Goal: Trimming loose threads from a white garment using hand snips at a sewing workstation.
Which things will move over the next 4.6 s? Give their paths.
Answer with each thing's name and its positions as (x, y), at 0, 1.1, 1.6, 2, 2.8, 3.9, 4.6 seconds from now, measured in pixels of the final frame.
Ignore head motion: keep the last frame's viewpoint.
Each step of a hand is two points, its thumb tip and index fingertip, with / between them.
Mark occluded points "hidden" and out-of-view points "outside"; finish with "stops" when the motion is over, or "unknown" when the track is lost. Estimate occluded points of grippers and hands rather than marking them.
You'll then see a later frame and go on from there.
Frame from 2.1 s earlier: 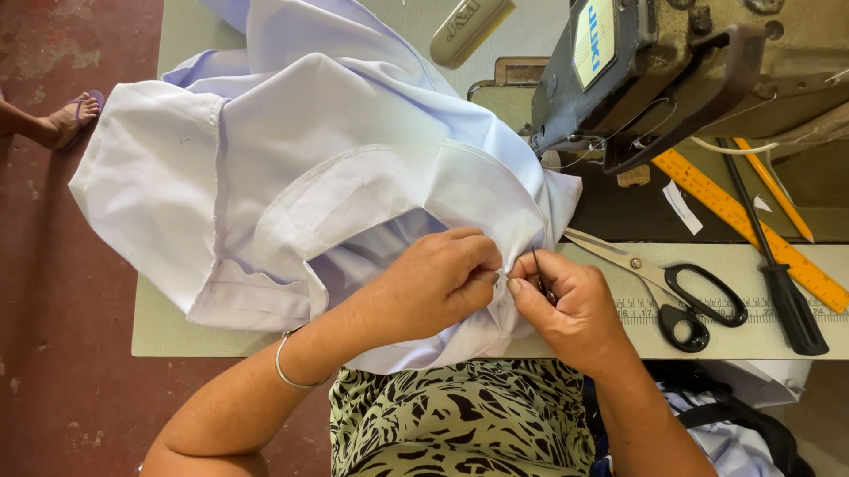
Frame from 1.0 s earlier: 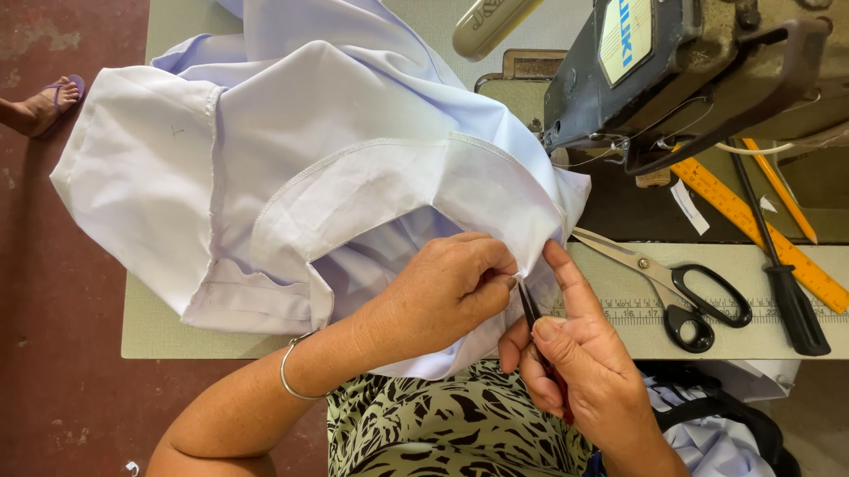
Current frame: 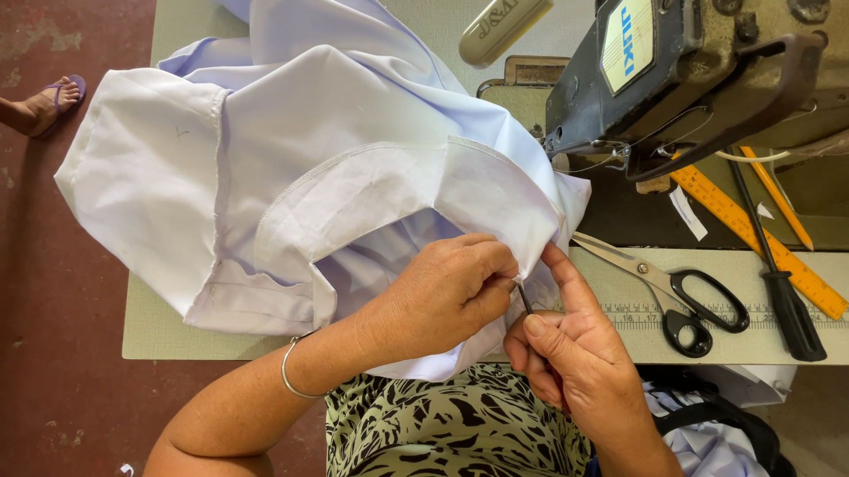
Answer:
small dark thread snips: (529, 311) (543, 305) (552, 305) (559, 294) (552, 325) (557, 324) (542, 317)
left hand: (500, 286)/(497, 291) (498, 282)/(482, 291) (496, 275)/(491, 284) (503, 284)/(504, 282) (466, 310)/(502, 297) (503, 297)/(500, 299) (507, 294)/(485, 304)
right hand: (531, 316)/(540, 241) (520, 289)/(521, 293) (526, 288)/(523, 297) (524, 288)/(518, 296) (523, 307)/(522, 307) (522, 313)/(516, 303) (493, 324)/(512, 314)

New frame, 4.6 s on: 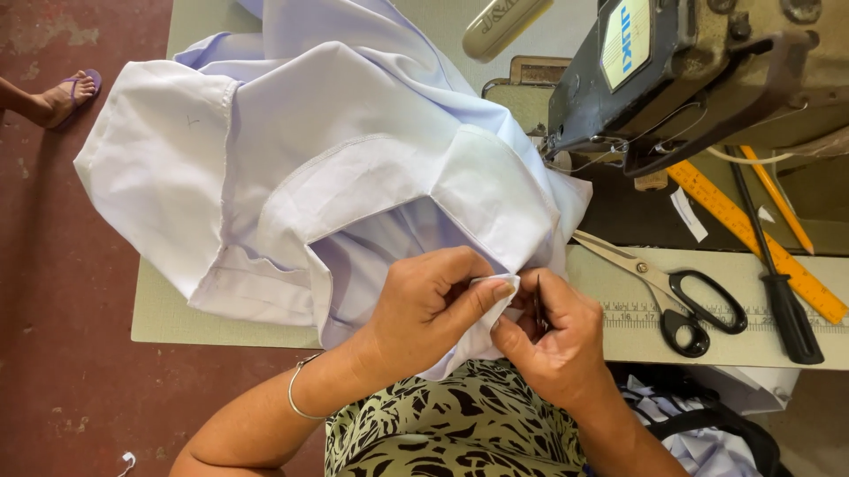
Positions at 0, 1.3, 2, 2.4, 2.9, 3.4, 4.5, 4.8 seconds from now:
white shirt: (336, 179) (336, 180) (336, 183) (337, 180) (335, 179) (337, 178) (315, 202) (295, 210)
small dark thread snips: (540, 311) (548, 312) (542, 310) (541, 303) (550, 315) (533, 317) (510, 314) (539, 319)
left hand: (506, 285)/(484, 296) (506, 283)/(497, 300) (516, 310)/(485, 292) (484, 281)/(481, 297) (484, 276)/(481, 293) (498, 287)/(498, 298) (438, 364)/(427, 367) (426, 370)/(407, 385)
right hand: (492, 316)/(511, 308) (520, 294)/(523, 292) (514, 298)/(504, 298) (513, 294)/(500, 295) (518, 293)/(508, 288) (515, 303)/(522, 299) (540, 313)/(456, 302) (492, 361)/(503, 333)

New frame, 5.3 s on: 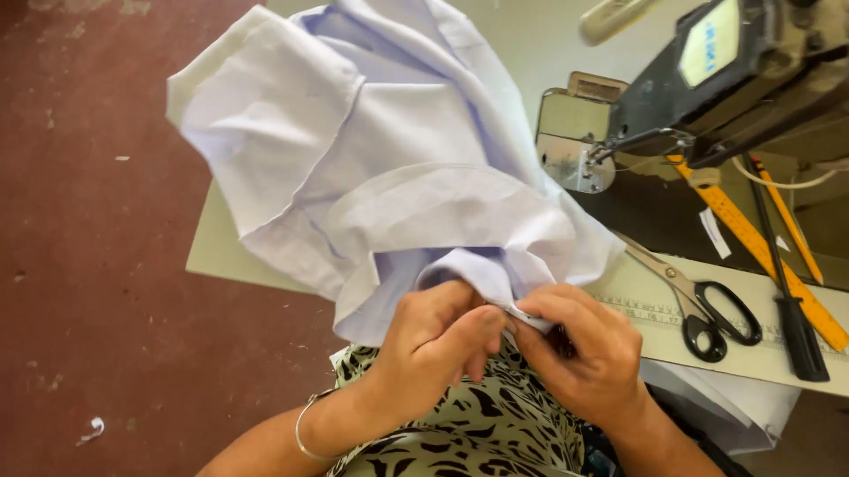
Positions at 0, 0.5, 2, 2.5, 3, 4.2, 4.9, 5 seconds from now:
white shirt: (387, 172) (404, 166) (435, 169) (452, 149) (430, 153) (426, 137) stops
small dark thread snips: (561, 341) (605, 298) hidden hidden (609, 292) (603, 281) (607, 267) (610, 268)
left hand: (495, 310)/(492, 346) (546, 270)/(501, 296) (540, 207)/(540, 217) (542, 200)/(546, 205) (559, 204)/(557, 206) (570, 216)/(572, 219) (565, 222)/(561, 219) (562, 226)/(560, 222)
right hand: (517, 319)/(524, 307) (572, 293)/(556, 286) unknown

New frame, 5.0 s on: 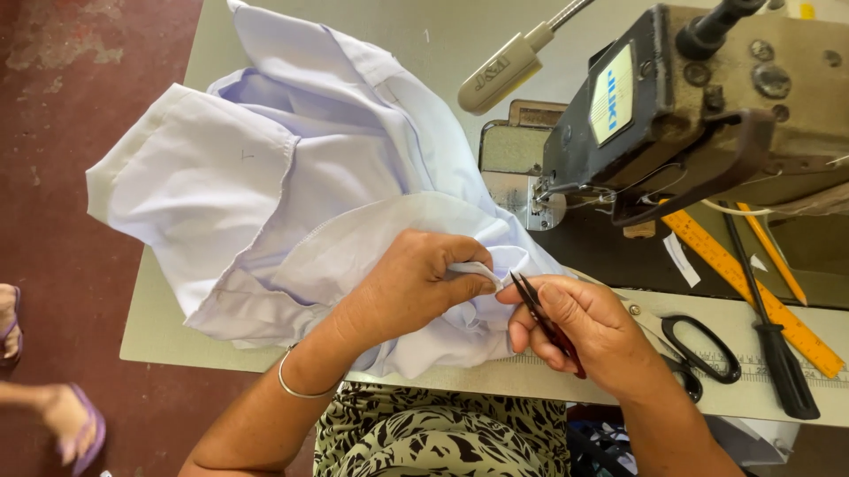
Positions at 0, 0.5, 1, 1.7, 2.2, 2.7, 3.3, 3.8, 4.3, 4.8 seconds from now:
small dark thread snips: (545, 325) (537, 332) (529, 328) (508, 322) (503, 316) (511, 324) (501, 314) (553, 318) stops
left hand: (489, 285)/(489, 279) (490, 292)/(488, 291) (491, 309)/(495, 297) (487, 325)/(489, 308) (487, 318)/(489, 303) (483, 320)/(484, 303) (490, 319)/(486, 306) (494, 330)/(491, 313) (498, 333)/(504, 326) (489, 326)/(479, 323)
right hand: (542, 292)/(501, 302) (536, 304)/(502, 324) (531, 312)/(498, 330) (522, 317)/(502, 346) (514, 309)/(504, 345) (521, 311)/(498, 338) (512, 313)/(532, 358) (520, 319)/(495, 290) (514, 327)/(509, 336) (511, 328)/(501, 331)

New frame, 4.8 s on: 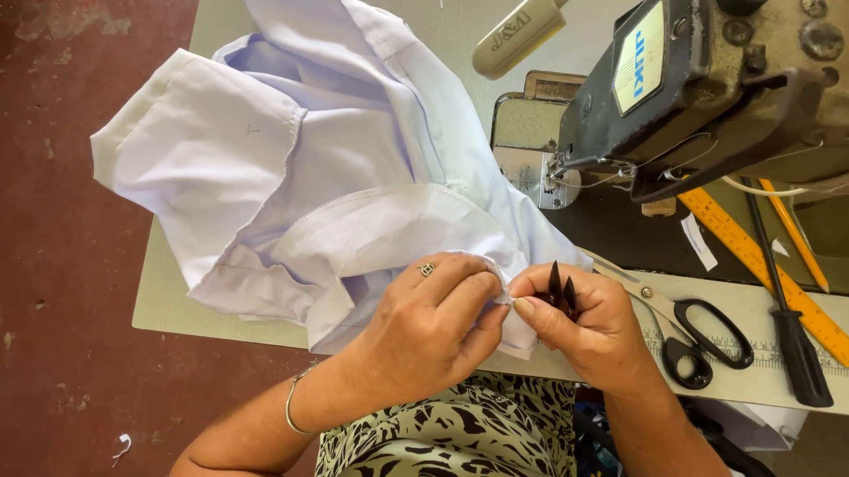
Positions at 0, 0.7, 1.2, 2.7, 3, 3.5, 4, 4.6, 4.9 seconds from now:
small dark thread snips: (562, 297) (620, 333) (532, 312) (530, 289) (545, 286) (572, 283) (575, 302) (567, 295) (578, 296)
left hand: (501, 297)/(491, 293) (494, 274)/(502, 283) (498, 273)/(503, 284) (503, 275)/(504, 285) (495, 277)/(500, 287) (498, 268)/(496, 268) (511, 281)/(515, 256) (492, 264)/(494, 257) (464, 335)/(462, 301)
right hand: (523, 301)/(513, 304) (583, 350)/(545, 306) (523, 325)/(501, 331) (538, 294)/(518, 319) (552, 321)/(544, 309) (539, 283)/(535, 288) (540, 295)/(532, 291) (529, 289)/(529, 280) (539, 293)/(537, 295)

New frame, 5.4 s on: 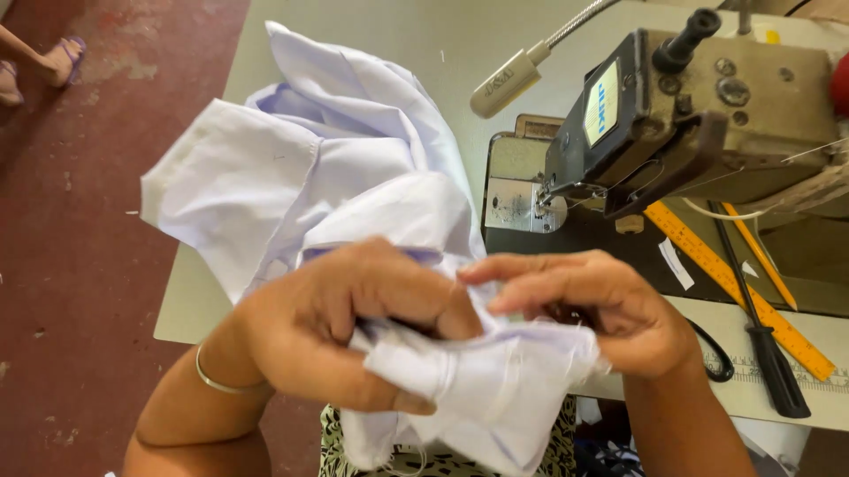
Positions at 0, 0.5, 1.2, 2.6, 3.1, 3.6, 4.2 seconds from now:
white shirt: (365, 225) (391, 278) (361, 238) (370, 221) (376, 213) (381, 208) (381, 208)
small dark thread snips: (570, 315) (636, 295) (485, 377) (542, 265) (535, 265) stops
left hand: (425, 405)/(454, 380) (429, 183)/(450, 187) (471, 314)/(442, 307) (481, 263)/(482, 268) (496, 229)/(501, 238) (505, 244)/(504, 245) (504, 245)/(504, 249)
right hand: (577, 356)/(494, 304) (569, 323)/(575, 291) (464, 351)/(467, 337) (511, 246)/(503, 252) (541, 275)/(532, 228) (523, 280)/(543, 214) (522, 277)/(534, 211)

